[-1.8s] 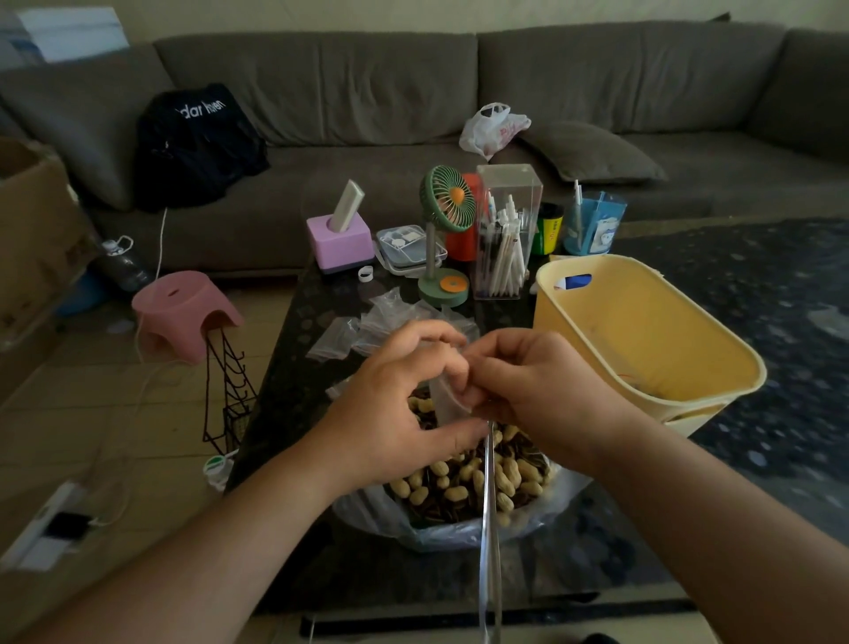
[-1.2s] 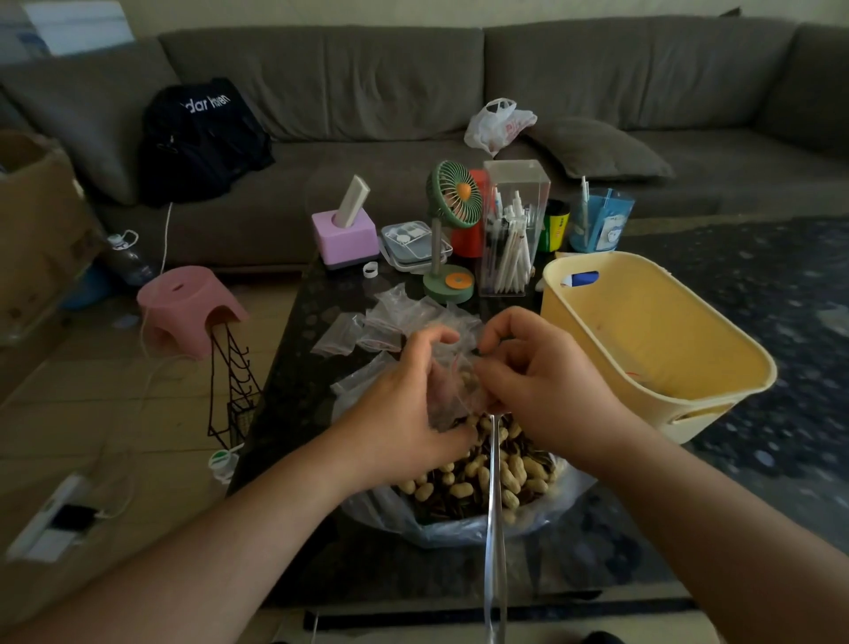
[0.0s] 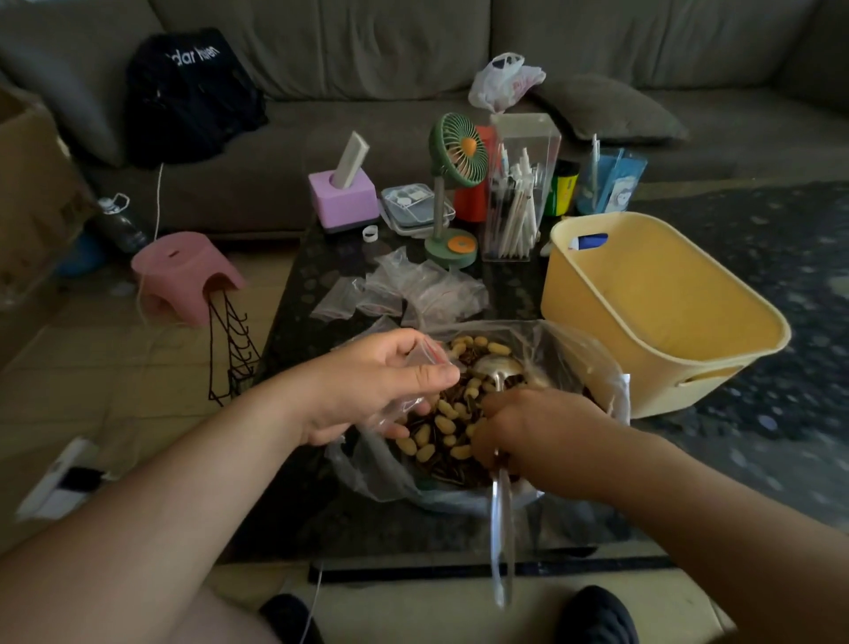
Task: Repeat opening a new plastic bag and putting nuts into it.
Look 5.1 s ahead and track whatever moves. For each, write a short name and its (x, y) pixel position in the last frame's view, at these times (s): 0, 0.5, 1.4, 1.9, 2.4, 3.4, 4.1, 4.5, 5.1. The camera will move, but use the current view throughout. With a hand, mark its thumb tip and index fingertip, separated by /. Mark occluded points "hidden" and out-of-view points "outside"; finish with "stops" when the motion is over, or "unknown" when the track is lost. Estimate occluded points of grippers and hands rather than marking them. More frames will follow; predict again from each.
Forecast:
small clear zip bag: (411, 378) (421, 361) (426, 359) (414, 363) (457, 372) (453, 374) (447, 361) (438, 360) (412, 354)
long metal spoon: (501, 471) (556, 290) (536, 329) (580, 288) (572, 258) (535, 276) (522, 282) (515, 295) (516, 349)
left hand: (457, 376)/(456, 367) (467, 362)/(460, 337) (467, 343)/(467, 339) (445, 396)/(438, 329) (496, 393)/(470, 341) (488, 403)/(460, 346) (483, 380)/(453, 351) (472, 376)/(447, 349) (446, 345)/(427, 316)
right hand: (501, 458)/(475, 456) (536, 303)/(530, 306) (513, 334)/(508, 353) (559, 290)/(546, 311) (545, 265)/(541, 288) (507, 294)/(510, 307) (506, 294)/(501, 298) (500, 294)/(487, 294) (498, 360)/(515, 383)

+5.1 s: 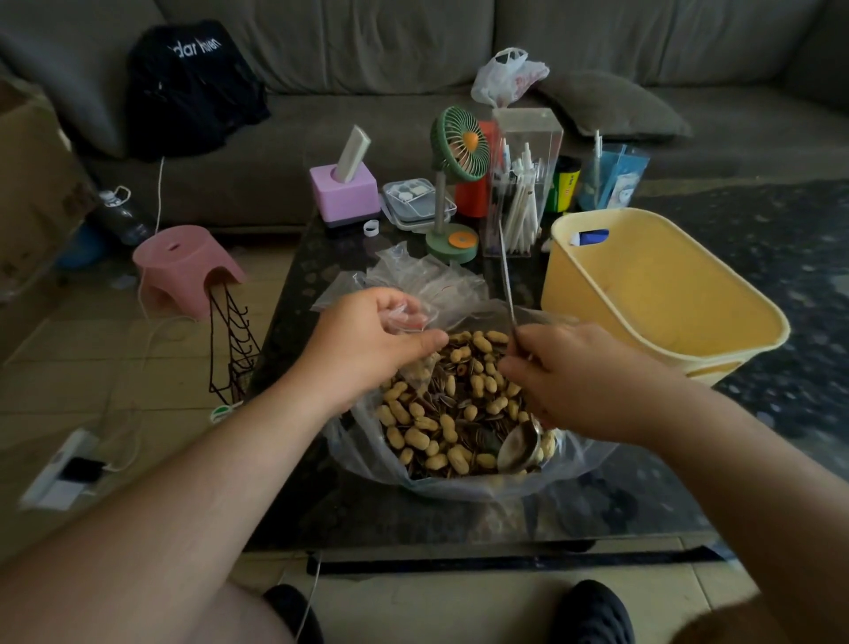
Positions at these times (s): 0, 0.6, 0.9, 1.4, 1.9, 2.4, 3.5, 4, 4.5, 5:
small clear zip bag: (411, 348) (407, 359) (423, 358) (452, 367) (443, 359) (440, 370) (466, 374) (459, 391) (486, 393) (491, 399)
long metal spoon: (515, 343) (516, 334) (564, 293) (541, 278) (550, 274) (527, 333) (523, 455) stops
left hand: (446, 339)/(427, 310) (444, 361)/(425, 330) (448, 385)/(440, 333) (476, 390)/(458, 336) (473, 383)/(453, 330) (459, 384)/(470, 363) (436, 357)/(450, 352) (451, 366)/(454, 361) (469, 357)/(477, 370) (476, 393)/(476, 376)
right hand: (497, 354)/(514, 377) (498, 334)/(494, 351) (545, 295)/(535, 314) (524, 287)/(514, 296) (525, 280)/(518, 295) (515, 336)/(496, 339) (462, 373)/(467, 365) (461, 388)/(457, 369) (477, 352)/(470, 365) (475, 372)/(470, 352)

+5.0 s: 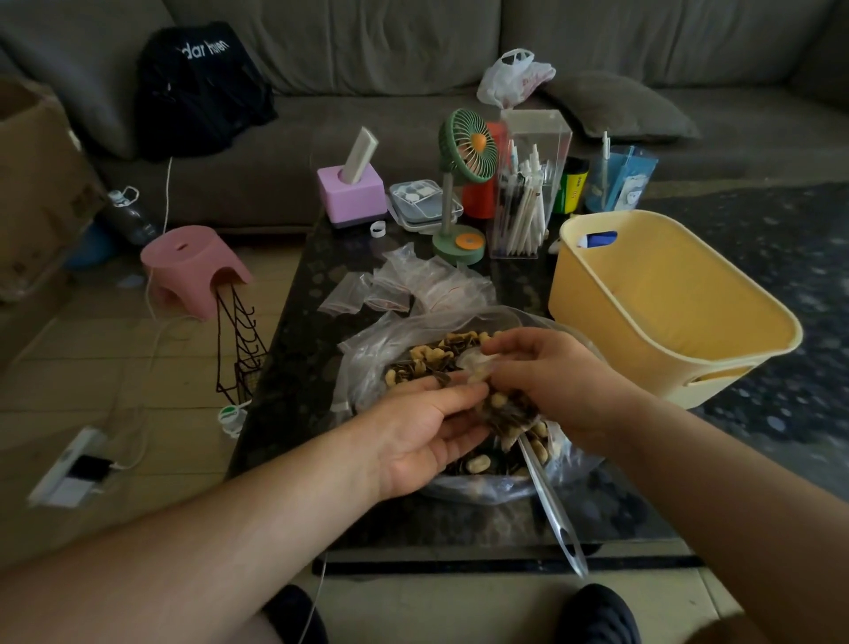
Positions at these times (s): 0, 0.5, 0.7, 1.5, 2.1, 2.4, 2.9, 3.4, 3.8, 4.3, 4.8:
small clear zip bag: (499, 401) (468, 404) (475, 389) (470, 338) (460, 336) (465, 336) (471, 339) (469, 347) (468, 351) (469, 349) (511, 292)
left hand: (484, 395)/(484, 378) (475, 379)/(448, 353) (444, 325)/(453, 343) (447, 309)/(453, 304) (422, 302)/(440, 299) (437, 303)/(447, 300) (447, 307)/(458, 302) (450, 309)/(465, 306) (457, 316)/(467, 315) (458, 314)/(464, 322) (500, 293)/(507, 272)
right hand: (483, 374)/(478, 353) (465, 386)/(466, 358) (497, 381)/(487, 354) (506, 316)/(502, 323) (489, 306)/(486, 314) (490, 304)/(488, 316) (484, 310)/(483, 314) (469, 320)/(468, 316) (466, 323)/(471, 319) (480, 325)/(486, 321) (527, 260)/(521, 258)

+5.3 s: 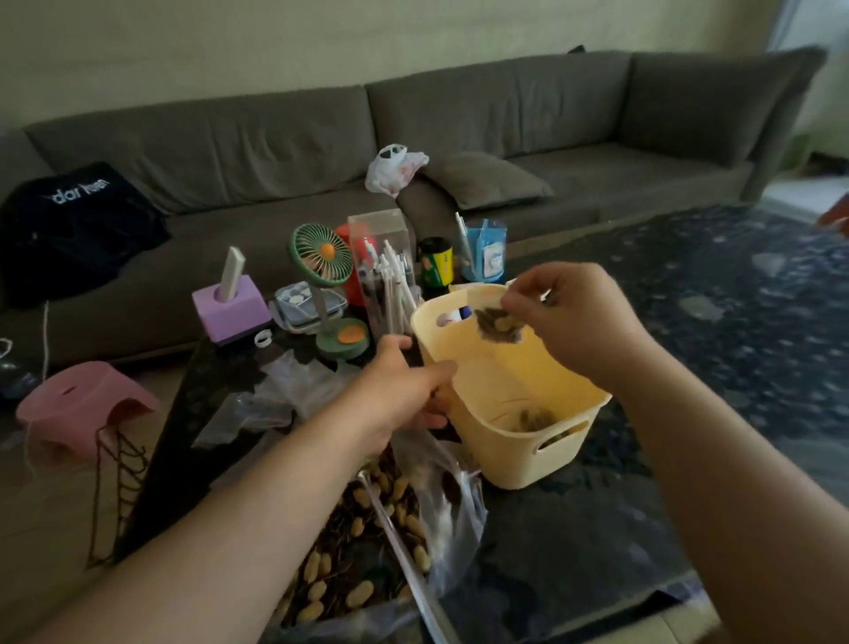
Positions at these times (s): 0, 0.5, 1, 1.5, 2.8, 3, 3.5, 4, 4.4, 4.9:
small clear zip bag: (499, 319) (487, 399) hidden hidden hidden hidden hidden hidden hidden hidden
small clear zip bag: hidden hidden hidden (223, 472) (302, 451) (291, 448) (294, 472) (296, 470) (257, 506) (257, 509)
long metal spoon: (402, 551) (402, 551) (402, 551) (402, 551) (402, 551) (402, 551) (402, 551) (402, 551) (408, 566) (375, 430)
left hand: (455, 360)/(421, 340) (471, 390)/(453, 364) (375, 370)/(389, 358) (240, 508)/(247, 474) (303, 447)/(291, 425) (306, 463)/(303, 423) (324, 514)/(309, 427) (323, 486)/(318, 425) (282, 495)/(303, 452) (281, 495)/(300, 472)
right hand: (504, 293)/(501, 294) (505, 366)/(479, 321) (388, 375)/(366, 366) (306, 443)/(286, 438) (321, 436)/(332, 441) (319, 449)/(311, 440) (314, 451)/(313, 438) (328, 434)/(317, 431) (409, 542)/(371, 563) (362, 433)/(345, 426)

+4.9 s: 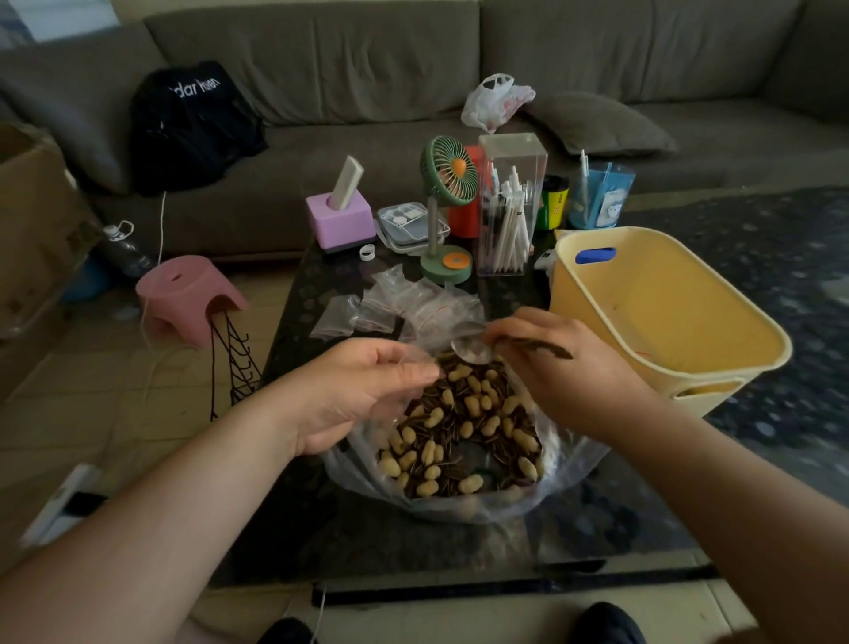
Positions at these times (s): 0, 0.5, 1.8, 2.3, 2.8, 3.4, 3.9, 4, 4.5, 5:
small clear zip bag: (402, 389) (407, 372) (446, 382) (457, 380) (453, 377) (442, 374) (414, 362) (416, 363) (416, 364) (412, 353)
long metal spoon: (512, 343) (494, 360) (558, 288) (527, 291) (511, 322) (515, 318) (506, 355) (500, 356) (476, 362) (499, 355)
left hand: (432, 379)/(436, 367) (439, 369)/(430, 341) (475, 405)/(458, 339) (489, 398)/(462, 338) (480, 394)/(457, 345) (470, 386)/(443, 341) (439, 363)/(416, 324) (441, 364)/(420, 326) (442, 363)/(417, 324) (437, 355)/(414, 313)
right hand: (500, 343)/(482, 334) (476, 369)/(491, 399) (535, 295)/(539, 335) (511, 309)/(517, 332) (492, 326)/(490, 332) (501, 314)/(488, 310) (490, 366)/(508, 392) (487, 382)/(499, 402) (455, 400)/(474, 425) (475, 364)/(471, 381)

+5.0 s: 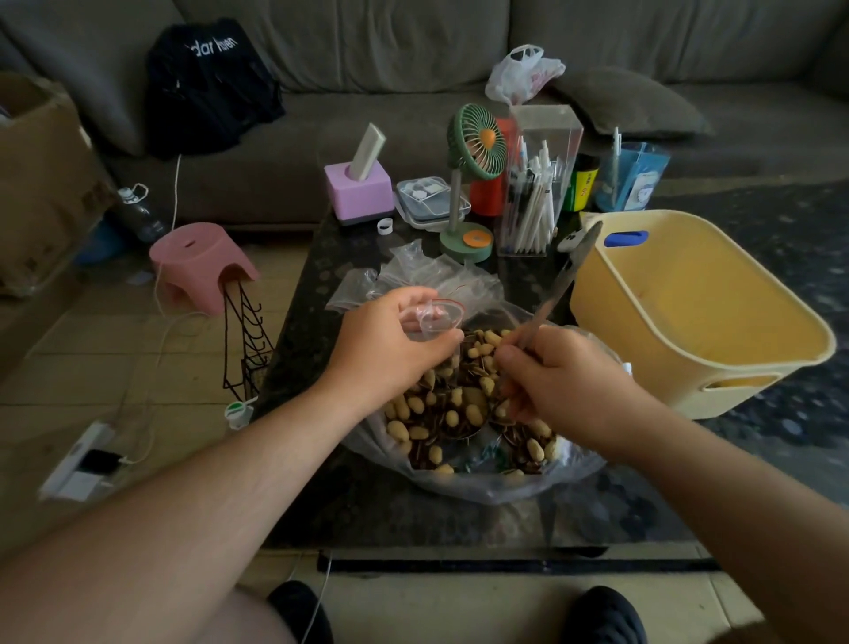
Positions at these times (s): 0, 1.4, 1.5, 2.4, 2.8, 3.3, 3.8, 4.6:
small clear zip bag: (432, 329) (456, 343) (450, 339) (457, 351) (479, 339) (473, 333) stops
long metal spoon: (527, 335) (556, 313) (563, 303) (521, 453) stops
left hand: (459, 332)/(436, 288) (482, 355)/(465, 308) (474, 347)/(456, 297) (441, 311)/(455, 307) (462, 311)/(466, 310) (453, 292)/(457, 294) stops
right hand: (500, 343)/(495, 361) (524, 305)/(512, 293) (531, 296)/(520, 290) (485, 326)/(483, 324) (502, 313)/(503, 313) (505, 307)/(509, 312) (510, 303)/(508, 317) (504, 303)/(502, 308)

